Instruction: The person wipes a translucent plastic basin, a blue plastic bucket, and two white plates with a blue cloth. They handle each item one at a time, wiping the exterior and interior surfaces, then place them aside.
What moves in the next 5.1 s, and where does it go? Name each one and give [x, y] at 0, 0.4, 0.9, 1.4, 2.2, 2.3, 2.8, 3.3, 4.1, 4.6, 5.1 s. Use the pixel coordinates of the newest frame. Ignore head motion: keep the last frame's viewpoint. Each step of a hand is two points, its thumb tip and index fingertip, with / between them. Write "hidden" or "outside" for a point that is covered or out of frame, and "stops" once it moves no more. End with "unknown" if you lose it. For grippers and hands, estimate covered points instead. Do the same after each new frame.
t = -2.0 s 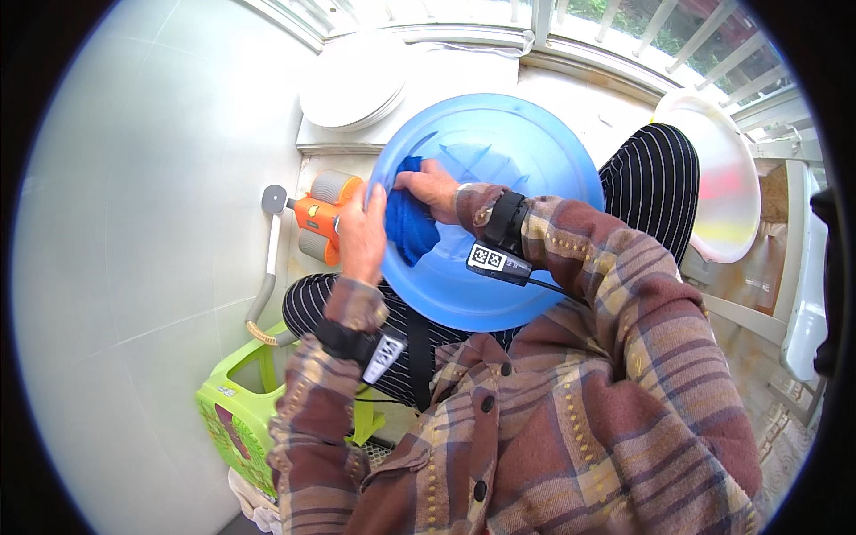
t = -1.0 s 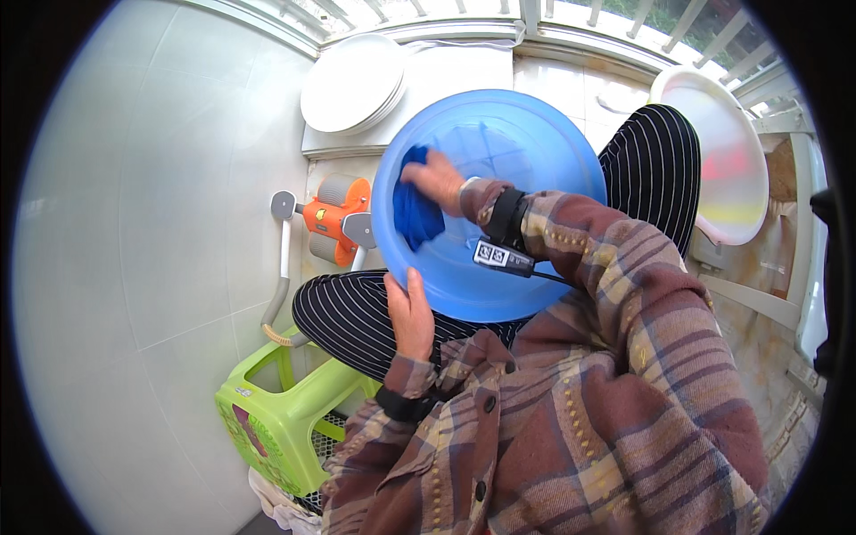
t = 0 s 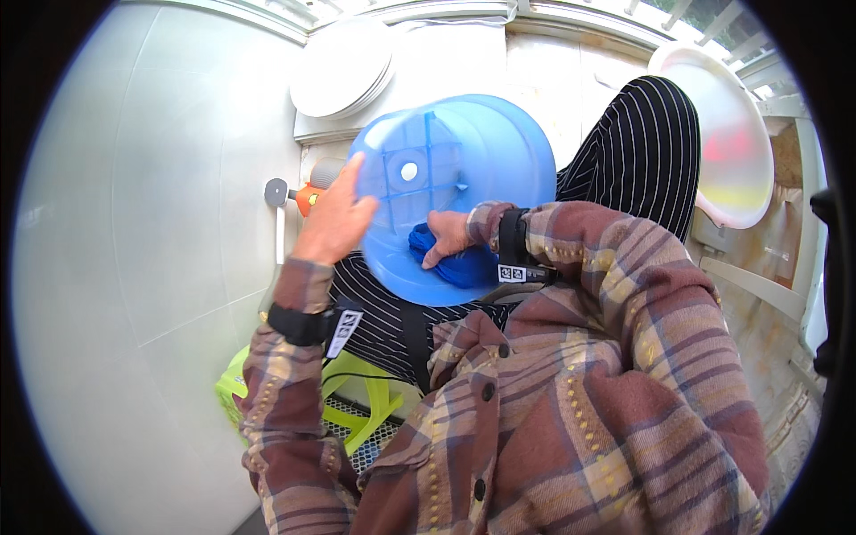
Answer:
blue plastic bucket: [452, 195] [464, 199] [454, 173] [472, 190] [470, 192] [467, 193] [464, 194] [468, 202] [469, 198] [477, 204] [455, 186]
blue cloth: [455, 262] [471, 230] [388, 232] [475, 272] [404, 246] [397, 248] [465, 293] [501, 265] [446, 285] [428, 278] hidden
left hand: [372, 196]/[360, 155] [383, 266]/[367, 220] [408, 279]/[411, 257] [397, 252]/[370, 213] [378, 227]/[349, 190] [369, 244]/[344, 208] [379, 237]/[348, 219] [366, 212]/[365, 177] [414, 275]/[401, 262] [387, 228]/[378, 173] [394, 269]/[386, 198]
right hand: [426, 262]/[435, 239] [452, 250]/[464, 238] [354, 180]/[376, 182] [442, 266]/[450, 249] [372, 219]/[369, 195] [362, 207]/[363, 199] [421, 284]/[431, 268] [473, 245]/[478, 236] [397, 257]/[393, 244] [381, 242]/[380, 231] [373, 207]/[372, 195]

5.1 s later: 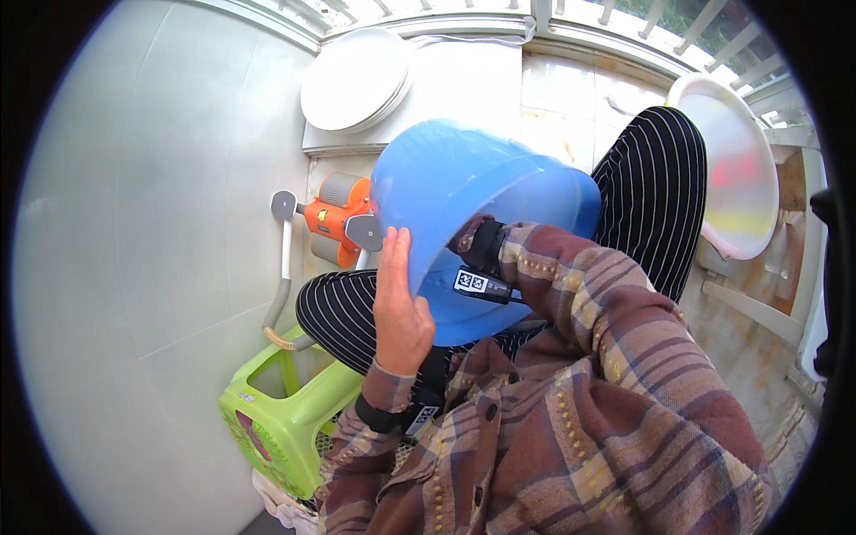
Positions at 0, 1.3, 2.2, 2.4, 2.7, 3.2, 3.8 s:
blue plastic bucket: [468, 214] [411, 103] [367, 98] [342, 126] [332, 174] [306, 53] hidden
blue cloth: hidden [566, 274] [567, 282] [623, 259] [541, 229] [629, 214] hidden
left hand: [407, 299]/[402, 228] [356, 277]/[345, 248] [270, 252]/[286, 216] [230, 274]/[243, 245] [194, 289]/[212, 257] [112, 259]/[129, 220] [380, 138]/[385, 149]
right hand: [385, 230]/[383, 217] [562, 222]/[501, 186] [545, 276]/[524, 251] [658, 208]/[580, 200] [497, 207]/[440, 145] [585, 166]/[459, 64] unknown

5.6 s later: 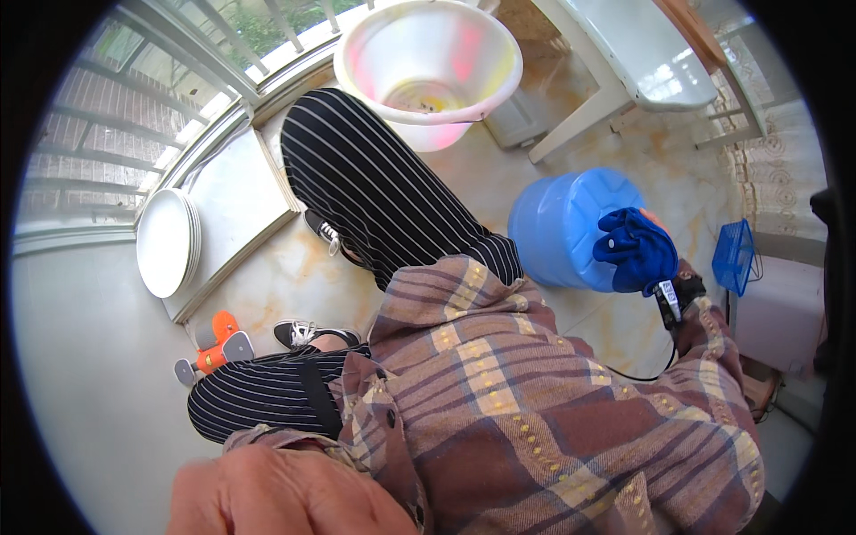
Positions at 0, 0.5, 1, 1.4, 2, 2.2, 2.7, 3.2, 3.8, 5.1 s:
blue plastic bucket: [575, 230] [491, 162] [491, 162] [491, 162] [491, 162] [491, 162] [491, 162] [491, 162] [491, 162] hidden
blue cloth: [637, 249] [487, 36] [200, 99] [198, 76] [264, 47] [269, 64] [211, 70] [179, 116] [193, 73] [200, 119]
small stool with wooden legs: hidden [399, 322] [399, 322] [399, 322] [399, 322] [423, 319] [423, 312] [406, 288] [369, 291] [369, 291]
right hand: [639, 213]/[616, 222] [476, 1]/[425, 24] [193, 58]/[176, 77] [198, 53]/[177, 65] [235, 7]/[223, 37] [241, 11]/[230, 43] [204, 42]/[202, 74] [170, 93]/[167, 111] [188, 39]/[184, 50] [191, 114]/[185, 104]

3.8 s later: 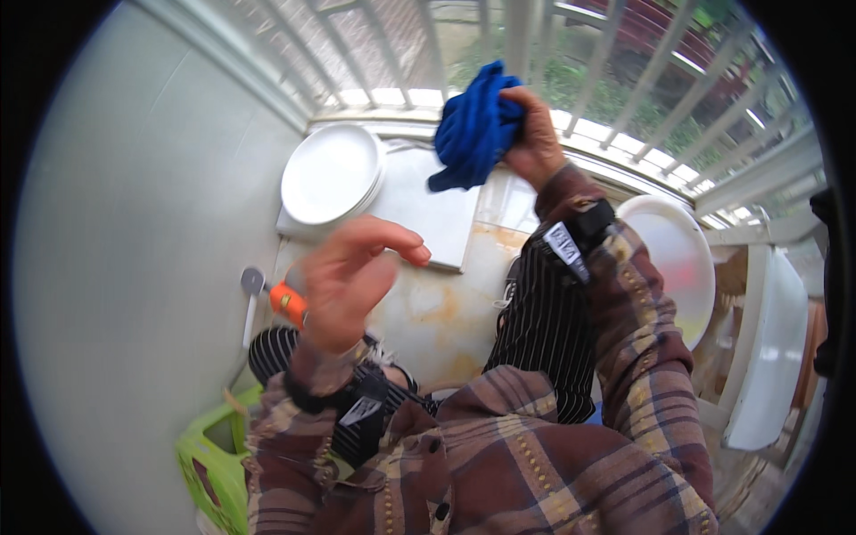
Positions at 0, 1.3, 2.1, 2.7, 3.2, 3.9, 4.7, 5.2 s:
blue cloth: [476, 127] [455, 188] [335, 206] [449, 247] [479, 171] [454, 165] [474, 181] [492, 170]
left hand: [403, 272]/[415, 259] [439, 234]/[422, 203] [306, 208]/[329, 192] [454, 313]/[444, 303] [365, 193]/[371, 203] [324, 213]/[335, 225] [323, 221]/[327, 223] [304, 213]/[306, 208]
right hand: [497, 87]/[482, 88] [453, 178]/[448, 149] [413, 240]/[417, 239] [423, 250]/[421, 242] [423, 188]/[425, 167] [419, 197]/[419, 184] [432, 211]/[425, 200] [446, 195]/[442, 178]

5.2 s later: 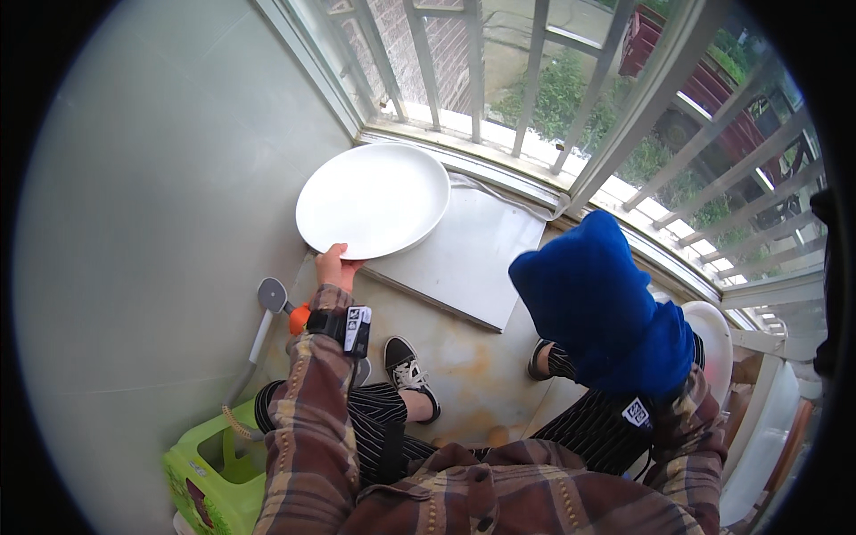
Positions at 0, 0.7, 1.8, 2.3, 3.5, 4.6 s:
blue cloth: [602, 305] [665, 221] [652, 416] [636, 316] [600, 381] [531, 389]
white plate: [373, 201] [547, 394] [495, 391] [481, 416] [478, 480] [366, 415]
left hand: [343, 244]/[345, 235] [410, 426]/[414, 382] [354, 439]/[347, 393] [349, 445]/[349, 406] [228, 523]/[206, 499] [265, 434]/[283, 400]
right hand: [542, 316]/[544, 296] [591, 364]/[590, 341] [587, 387]/[592, 357] [591, 319]/[585, 285] [579, 376]/[572, 327] [471, 390]/[462, 349]

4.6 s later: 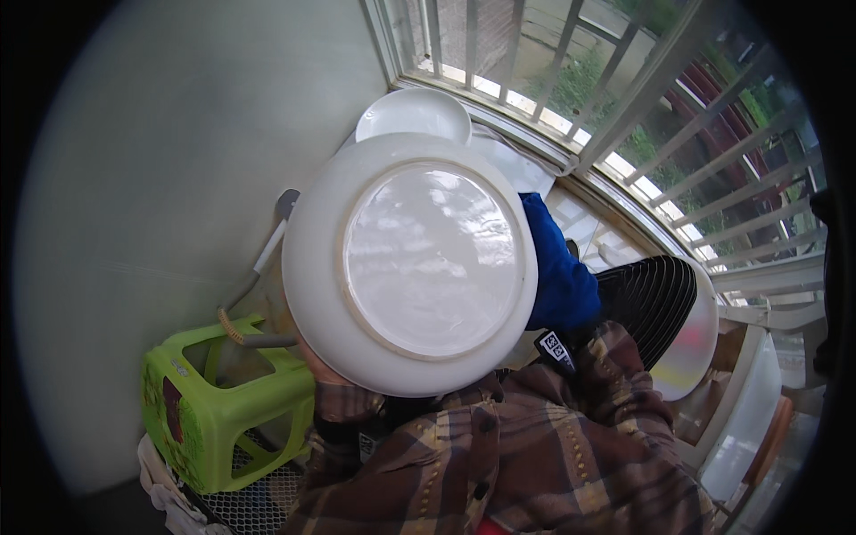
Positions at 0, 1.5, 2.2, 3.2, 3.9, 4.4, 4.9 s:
blue cloth: [556, 267] [394, 223] [513, 278] [458, 283] [372, 247] [462, 238] [482, 238]
white plate: [412, 263] [393, 284] [395, 259] [364, 246] [339, 276] [367, 252] [323, 182]
left hand: [281, 306]/[305, 278] [346, 299]/[338, 265] [326, 333]/[322, 287] [285, 313]/[297, 286] [295, 322]/[309, 291] [296, 324]/[306, 296] [292, 368]/[239, 310]
right hand: [504, 263]/[498, 227] [338, 214]/[322, 195] [474, 260]/[461, 246] [415, 265]/[445, 208] [309, 246]/[297, 187] [453, 172]/[433, 185] [451, 203]/[440, 172]

